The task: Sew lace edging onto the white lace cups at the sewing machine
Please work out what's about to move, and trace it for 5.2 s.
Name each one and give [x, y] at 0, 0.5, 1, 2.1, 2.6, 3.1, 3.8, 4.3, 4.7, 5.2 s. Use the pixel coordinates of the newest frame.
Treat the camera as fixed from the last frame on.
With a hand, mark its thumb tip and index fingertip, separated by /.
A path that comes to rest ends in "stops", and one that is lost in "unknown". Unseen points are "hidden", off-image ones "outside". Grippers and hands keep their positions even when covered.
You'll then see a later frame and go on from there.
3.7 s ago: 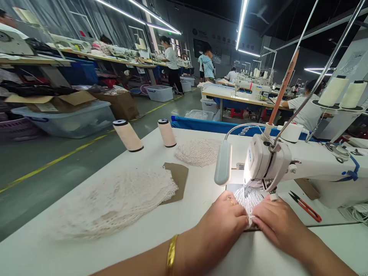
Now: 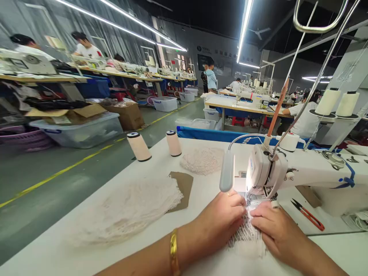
white lace cup piece: [246, 228] [250, 234] [250, 220] [247, 200] [246, 192] [242, 191] [230, 244] [244, 258] [247, 255] [247, 255]
left hand: [241, 217]/[243, 223] [245, 226]/[248, 229] [240, 221]/[249, 227] [241, 224]/[246, 230] [244, 208]/[246, 215] [237, 215]/[235, 211] [228, 207]/[225, 210] [246, 218]/[247, 230] [244, 216]/[256, 215] [243, 214]/[252, 217]
right hand: [264, 227]/[251, 229] [263, 231]/[251, 232] [264, 226]/[250, 228] [266, 223]/[252, 223] [268, 217]/[251, 208] [261, 222]/[244, 216] outside [255, 226]/[253, 228] [258, 224]/[257, 232] [256, 224]/[257, 232]

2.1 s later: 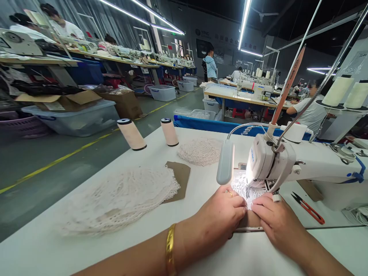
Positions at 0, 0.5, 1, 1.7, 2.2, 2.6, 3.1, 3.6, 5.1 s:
white lace cup piece: [246, 192] [245, 183] [241, 183] [227, 235] [242, 249] [245, 247] [245, 247] [248, 245] [250, 222]
left hand: [239, 215]/[244, 221] [243, 199]/[245, 206] [235, 206]/[234, 202] [226, 198]/[223, 201] [244, 210]/[245, 222] [242, 208]/[255, 207] [242, 206]/[251, 209] [246, 209]/[251, 218] [244, 210]/[243, 219]
right hand: [264, 214]/[251, 214] [267, 209]/[250, 199] [260, 213]/[243, 207] outside [253, 218]/[252, 220] [257, 215]/[256, 224] [255, 216]/[256, 224] [259, 218]/[256, 222] [260, 211]/[247, 213]

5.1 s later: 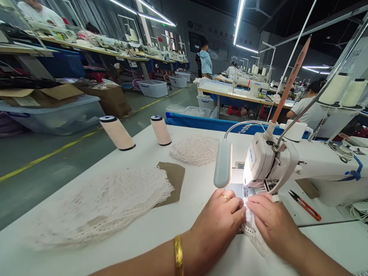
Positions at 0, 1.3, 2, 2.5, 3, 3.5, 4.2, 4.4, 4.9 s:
white lace cup piece: [248, 222] [250, 194] [251, 205] [251, 200] [251, 199] [251, 195] [239, 197] [241, 199] [243, 201]
left hand: [242, 211]/[241, 220] [238, 210]/[243, 212] [243, 216]/[243, 227] [243, 210]/[246, 216] [241, 213]/[248, 217] [240, 198]/[242, 207] [236, 212]/[223, 227] [237, 206]/[236, 217] [243, 211]/[238, 220]
right hand: [258, 211]/[245, 214] [258, 208]/[253, 215] [250, 234]/[249, 230] [252, 220]/[249, 220] [252, 218]/[251, 223] [254, 209]/[246, 203] [257, 211]/[247, 209] [255, 213]/[249, 218] [261, 210]/[254, 217]

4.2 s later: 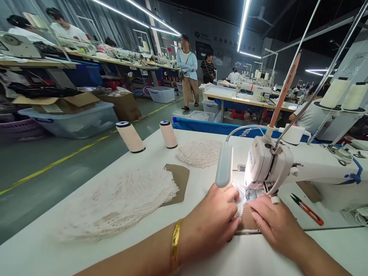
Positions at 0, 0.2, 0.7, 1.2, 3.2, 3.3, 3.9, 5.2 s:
white lace cup piece: [240, 199] [242, 201] [244, 203] [240, 200] [203, 151] [203, 152] [198, 153] [198, 153]
white lace cup piece: [127, 199] [127, 199] [127, 199] [127, 199] hidden hidden [135, 208] [240, 266]
left hand: [237, 214]/[225, 227] [238, 207]/[237, 218] [244, 213]/[239, 222] [243, 221]/[244, 233] [203, 135]/[200, 134] [201, 135]/[197, 135] [157, 202]/[150, 198] [257, 262]/[232, 244]
right hand: [258, 213]/[248, 211] [256, 215]/[250, 220] [262, 212]/[255, 219] [261, 219]/[252, 223] [255, 209]/[249, 202] [256, 210]/[249, 203] [256, 215]/[251, 205] [251, 241]/[256, 233]

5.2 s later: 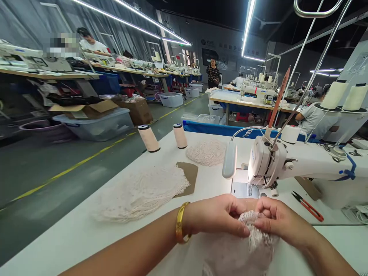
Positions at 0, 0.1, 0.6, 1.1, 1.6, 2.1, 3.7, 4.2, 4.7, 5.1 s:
white lace cup piece: [241, 242] [243, 237] [246, 233] [246, 234] [248, 231] [247, 231] [252, 197] [253, 194] [250, 198] [250, 202]
left hand: [257, 243]/[236, 229] [258, 229]/[239, 217] [250, 209]/[240, 220] [253, 212]/[256, 213] [244, 203]/[245, 204] [248, 208]/[247, 217] [242, 204]/[244, 211] [244, 202]/[245, 206] [254, 208]/[241, 214] [246, 220]/[247, 234]
right hand: [252, 227]/[258, 223] [250, 221]/[258, 221] [253, 210]/[251, 210] [256, 208]/[254, 215] [256, 201]/[256, 207] [255, 204]/[251, 208] [259, 208]/[257, 214] [262, 192]/[258, 196] [262, 196]/[258, 202] [255, 222]/[262, 233]

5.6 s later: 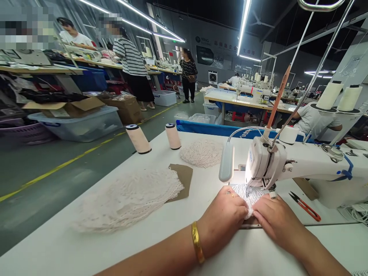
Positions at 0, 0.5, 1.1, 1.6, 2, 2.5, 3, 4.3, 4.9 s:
white lace cup piece: [248, 199] [247, 193] [247, 200] [245, 192] [245, 189] [244, 184] [244, 183] [250, 221] [249, 207]
left hand: [245, 209]/[243, 224] [250, 195]/[245, 207] [243, 225]/[245, 232] [243, 211]/[244, 221] [242, 209]/[244, 217] [244, 198]/[244, 206] [243, 198]/[244, 205] [244, 221]/[242, 223] [245, 229]/[240, 243]
right hand: [257, 209]/[260, 222] [257, 198]/[250, 199] [258, 223]/[253, 232] [263, 215]/[254, 219] [265, 213]/[254, 214] [266, 208]/[250, 199] [265, 205]/[249, 197] [264, 216]/[253, 220] [259, 226]/[251, 234]

